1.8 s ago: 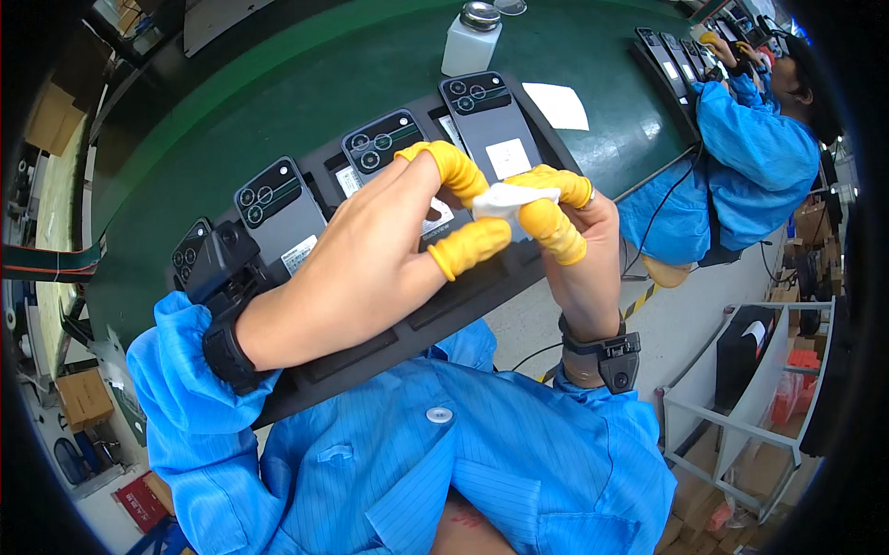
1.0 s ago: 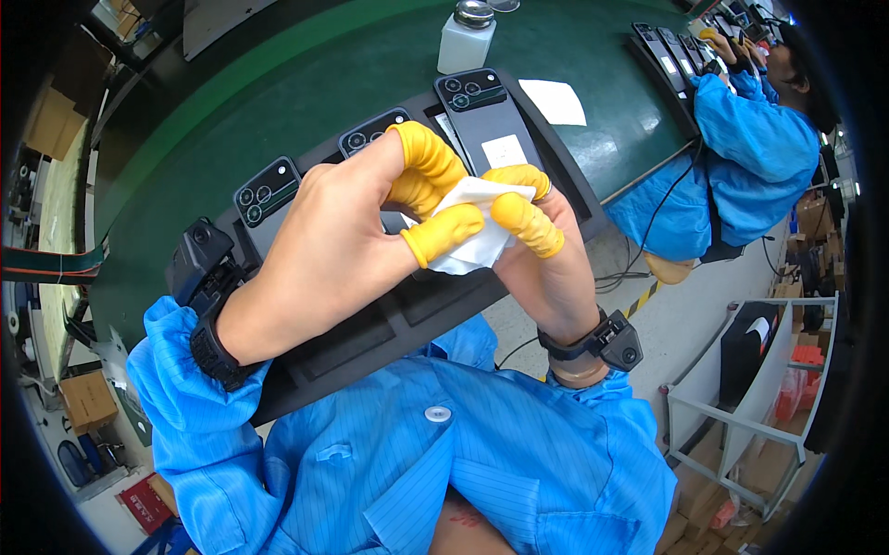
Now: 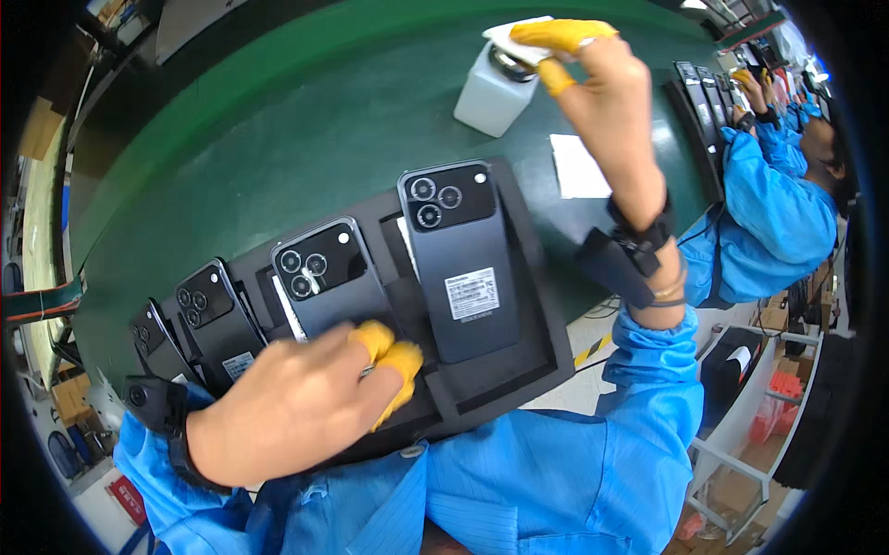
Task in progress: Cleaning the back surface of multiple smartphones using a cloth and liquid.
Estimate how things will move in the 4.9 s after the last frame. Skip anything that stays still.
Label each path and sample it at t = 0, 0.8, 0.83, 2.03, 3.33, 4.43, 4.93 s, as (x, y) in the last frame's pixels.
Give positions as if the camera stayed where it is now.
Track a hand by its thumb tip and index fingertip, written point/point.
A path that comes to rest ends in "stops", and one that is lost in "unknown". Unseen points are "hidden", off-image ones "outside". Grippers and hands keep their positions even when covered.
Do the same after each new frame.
folded white cleaning cloth: (520, 40) (498, 126) (467, 136) (557, 154) (526, 56) (515, 144) (468, 168)
left hand: (391, 407)/(384, 375) (450, 403)/(466, 333) (451, 404)/(466, 333) (443, 383)/(460, 332) (441, 372)/(456, 330) (443, 384)/(455, 340) (445, 381)/(461, 328)
right hand: (550, 59)/(527, 25) (528, 144)/(517, 104) (495, 160)/(488, 117) (567, 165)/(563, 137) (548, 75)/(528, 44) (524, 160)/(520, 137) (490, 200)/(475, 182)

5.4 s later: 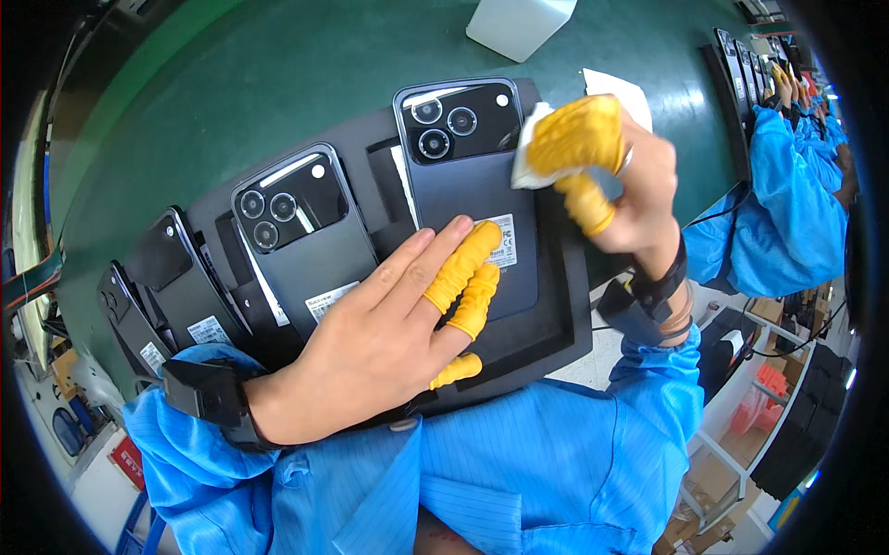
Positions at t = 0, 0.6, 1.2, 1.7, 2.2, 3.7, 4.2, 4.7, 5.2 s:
folded white cleaning cloth: (536, 147) (563, 79) (576, 86) (473, 129) (481, 133) (479, 138) outside (581, 9) (485, 142)
right hand: (564, 171)/(552, 166) (570, 98)/(559, 75) (589, 119)/(581, 90) (511, 163)/(496, 138) (521, 174)/(495, 158) (532, 166)/(512, 151) outside (606, 38)/outside (513, 197)/(499, 171)

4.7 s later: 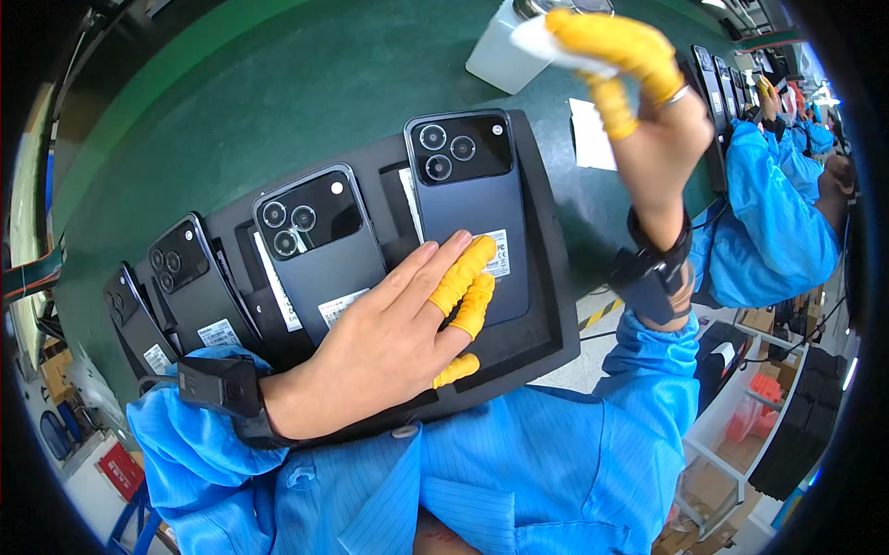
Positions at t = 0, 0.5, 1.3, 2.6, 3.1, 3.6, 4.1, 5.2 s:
folded white cleaning cloth: (558, 49) (475, 166) (505, 174) (465, 167) (526, 100) (535, 194) (426, 123) (543, 169)
right hand: (580, 73)/(571, 34) (500, 215)/(487, 192) (520, 206)/(512, 192) (505, 202)/(485, 188) (550, 121)/(539, 91) (556, 212)/(546, 184) (477, 128)/(457, 97) (560, 190)/(544, 164)

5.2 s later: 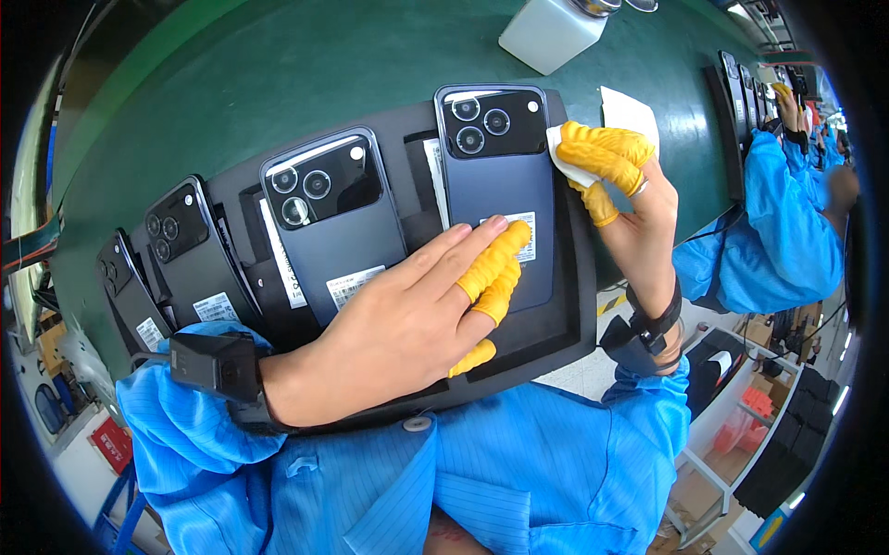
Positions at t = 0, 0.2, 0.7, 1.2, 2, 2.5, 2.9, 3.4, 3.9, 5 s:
folded white cleaning cloth: (571, 155) (570, 156) (473, 92) (528, 84) (498, 121) (496, 108) (504, 87) (471, 79) (452, 100) (591, 136)
right hand: (586, 179)/(574, 150) (582, 184)/(570, 152) (530, 121)/(511, 94) (548, 129)/(533, 103) (520, 179)/(518, 162) (514, 160)/(506, 142) (537, 117)/(510, 87) (524, 100)/(504, 81) (484, 143)/(464, 124) (602, 125)/(594, 115)

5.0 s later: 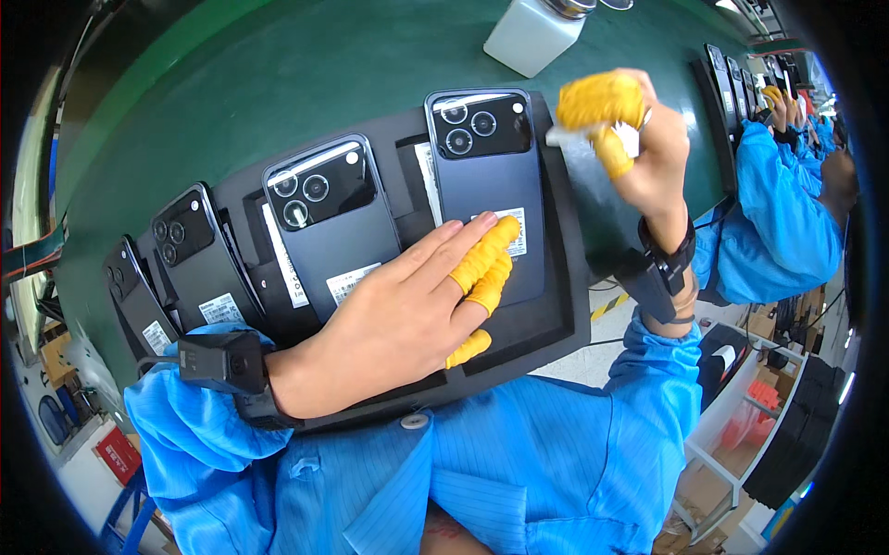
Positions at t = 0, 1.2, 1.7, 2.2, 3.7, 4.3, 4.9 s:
folded white cleaning cloth: (578, 133) (478, 109) (490, 103) (576, 114) (545, 94) (391, 114) (387, 190)
left hand: (463, 341)/(487, 274) (463, 345)/(487, 278) (457, 344)/(477, 282) (468, 344)/(490, 276) (481, 337)/(501, 272) (433, 420)/(431, 358) (398, 408)/(380, 378)
right hand: (589, 122)/(580, 113) (511, 151)/(498, 131) (515, 138)/(497, 117) (593, 123)/(586, 106) (569, 110)/(554, 82) (429, 123)/(388, 96) (430, 236)/(404, 225)

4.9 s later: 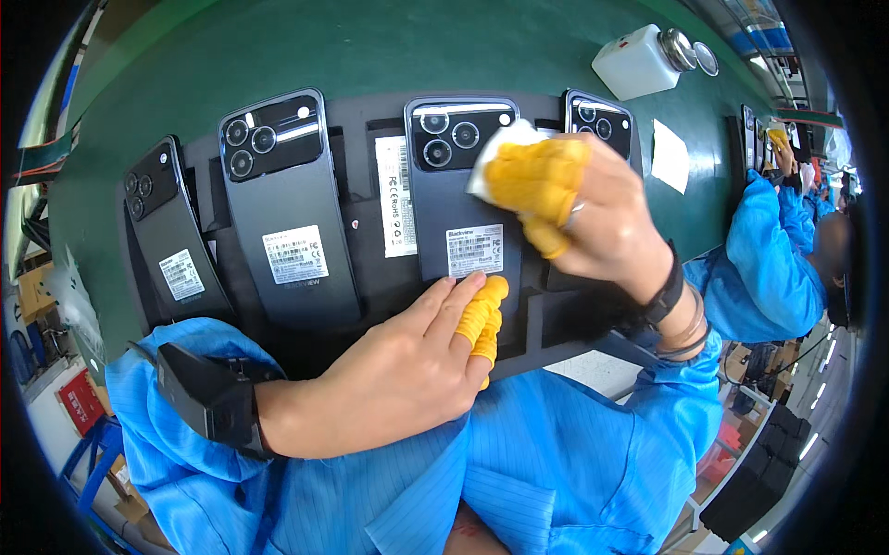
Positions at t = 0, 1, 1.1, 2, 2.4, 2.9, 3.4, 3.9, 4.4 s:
folded white cleaning cloth: (500, 161) (471, 104) (501, 108) (455, 167) (471, 118) (465, 113) (517, 147) (533, 90) (460, 163)
left hand: (450, 379)/(438, 347) (458, 374)/(443, 348) (459, 373)/(442, 347) (455, 376)/(446, 348) (462, 370)/(469, 332) (459, 372)/(441, 349) (464, 372)/(441, 346) (461, 369)/(448, 338) (462, 369)/(453, 333)
right hand: (527, 212)/(516, 196) (513, 139)/(487, 116) (532, 136)/(513, 112) (489, 220)/(470, 212) (517, 155)/(497, 139) (483, 168)/(481, 147) (541, 162)/(530, 155) (551, 112)/(536, 98) (494, 219)/(476, 201)

